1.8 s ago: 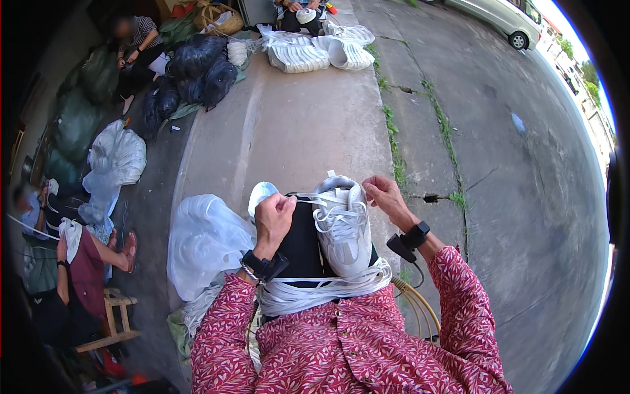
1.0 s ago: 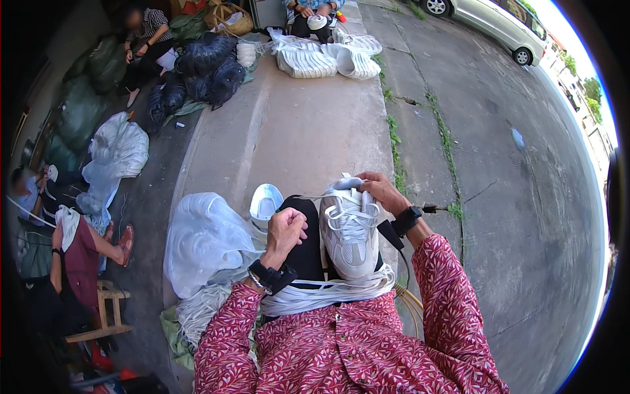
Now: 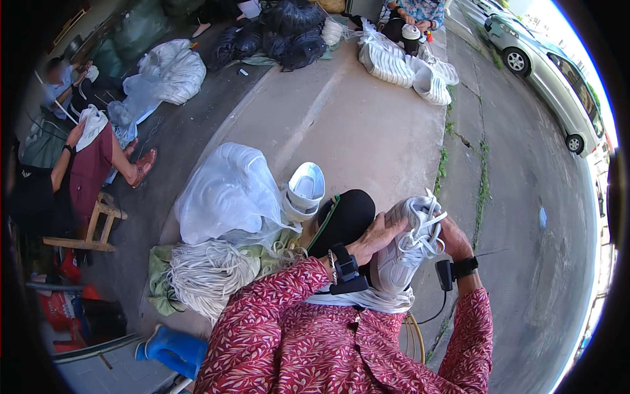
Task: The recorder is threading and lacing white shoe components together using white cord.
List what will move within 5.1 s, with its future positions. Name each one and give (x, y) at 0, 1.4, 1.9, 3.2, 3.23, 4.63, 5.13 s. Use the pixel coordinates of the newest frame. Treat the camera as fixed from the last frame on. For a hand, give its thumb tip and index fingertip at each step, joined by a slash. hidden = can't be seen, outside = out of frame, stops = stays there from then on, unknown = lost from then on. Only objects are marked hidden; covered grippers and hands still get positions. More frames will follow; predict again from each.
laced white sneaker upper: (407, 241) (315, 173) stops
nested stack of white sneaker uppers: hidden hidden hidden (263, 243) (267, 247) (420, 169) (440, 182)
large bundle of white laces: (211, 276) (211, 276) (211, 276) (211, 276) (211, 276) (211, 276) (184, 267)
left hand: (408, 214)/(402, 214) (299, 214)/(299, 210) (261, 231)/(259, 222) (238, 223)/(234, 223) (243, 228)/(240, 229) (251, 267)/(244, 240) (153, 261)/(146, 255)
right hand: (433, 219)/(426, 205) (378, 217)/(378, 209) (381, 224)/(382, 212) (387, 220)/(389, 211) (387, 220)/(390, 211) (424, 170)/(422, 163) (438, 203)/(443, 177)

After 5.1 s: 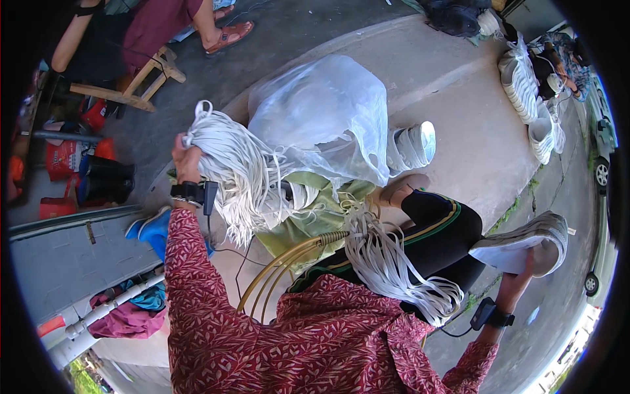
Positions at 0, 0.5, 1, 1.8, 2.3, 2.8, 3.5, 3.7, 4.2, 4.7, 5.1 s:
nested stack of white sneaker uppers: (524, 245) (519, 262) (519, 262) (493, 276) (462, 261) (459, 257) (461, 263) (460, 263) (478, 267) stops
large bundle of white laces: (234, 167) (256, 176) (270, 179) stops
white shoelace: hidden hidden hidden hidden hidden hidden hidden hidden (445, 302) (467, 308) (481, 305)
left hand: (198, 145)/(192, 134) (236, 156)/(232, 140) (472, 254)/(496, 212) (499, 265)/(508, 256) (441, 265)/(434, 265) (433, 292)/(430, 289) (414, 289)/(406, 279) (404, 300)/(401, 292) (445, 300)/(447, 296) (476, 309)/(471, 303) (480, 245)/(461, 255)
right hand: (510, 259)/(529, 245) (512, 274)/(526, 263) (520, 283)/(523, 271) (520, 289)/(535, 283) (489, 251)/(500, 241) (501, 243)/(492, 248) (493, 248)/(491, 254) (488, 243)/(487, 250) (486, 283)/(487, 271) (448, 324)/(443, 300) (486, 358)/(474, 359)

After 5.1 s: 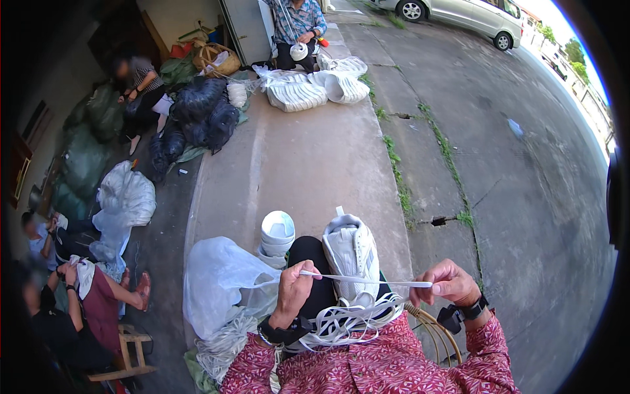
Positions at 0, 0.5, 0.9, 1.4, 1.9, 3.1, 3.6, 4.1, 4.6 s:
white shoelace: (362, 281) (390, 257) (363, 284) (382, 276) (372, 263) (359, 273) stops
left hand: (308, 260)/(315, 277) (288, 275)/(290, 286) (352, 286)/(353, 293) (343, 282)/(345, 291) (323, 280)/(325, 290) (351, 280)/(347, 284) (345, 273)/(346, 279) stops
right hand: (437, 289)/(432, 301) (504, 212)/(501, 219) (372, 280)/(368, 280) (390, 257)/(385, 251) (426, 234)/(424, 237) (367, 271)/(368, 269) (370, 268)/(370, 266) (367, 271)/(369, 269) (366, 272)/(370, 269)

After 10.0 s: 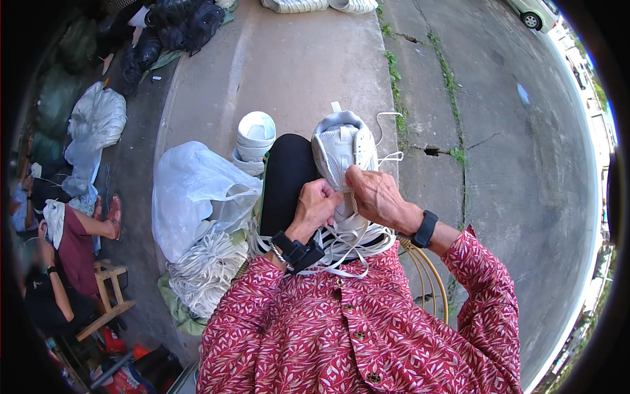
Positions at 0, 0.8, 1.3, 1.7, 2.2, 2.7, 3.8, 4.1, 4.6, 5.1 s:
white shoelace: (346, 192) (350, 189) (347, 192) (350, 189) (348, 190) (349, 188) (365, 164) (364, 170) stops
left hand: (342, 193)/(334, 200) (343, 194)/(336, 200) (344, 194)/(337, 200) (345, 194)/(338, 200) (345, 194)/(337, 199) (340, 194)/(337, 191) (346, 190)/(344, 189) (346, 186)/(346, 185) stops
right hand: (358, 192)/(357, 181) (362, 188)/(365, 187) (355, 186)/(357, 188) (360, 187)/(361, 189) (356, 184)/(355, 187) (359, 186)/(360, 185) (371, 146)/(368, 139) (336, 136)/(345, 111) stops

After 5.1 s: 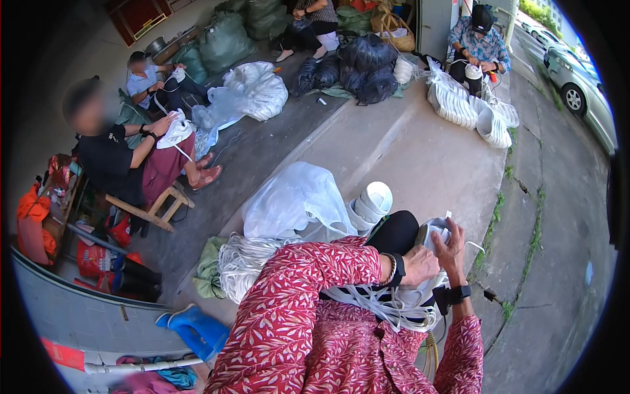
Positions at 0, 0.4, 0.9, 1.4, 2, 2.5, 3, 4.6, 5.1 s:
white shoelace: (438, 268) (428, 271) (424, 273) (428, 277) (423, 269) (420, 268) (417, 264) (418, 268) (417, 269)
left hand: (421, 272)/(422, 269) (415, 264)/(415, 262) (412, 268)/(412, 266) (417, 272)/(415, 270) (414, 265)/(413, 261) (401, 258)/(407, 258) (400, 257)/(408, 240) (338, 222)/(339, 234) (202, 210)/(204, 209)
right hand: (434, 234)/(448, 219) (433, 235)/(447, 222) (436, 245)/(447, 228) (432, 243)/(443, 229) (432, 241)/(443, 229) (431, 243)/(442, 231) (441, 246)/(452, 232) (487, 273)/(483, 274) (545, 308)/(542, 311)

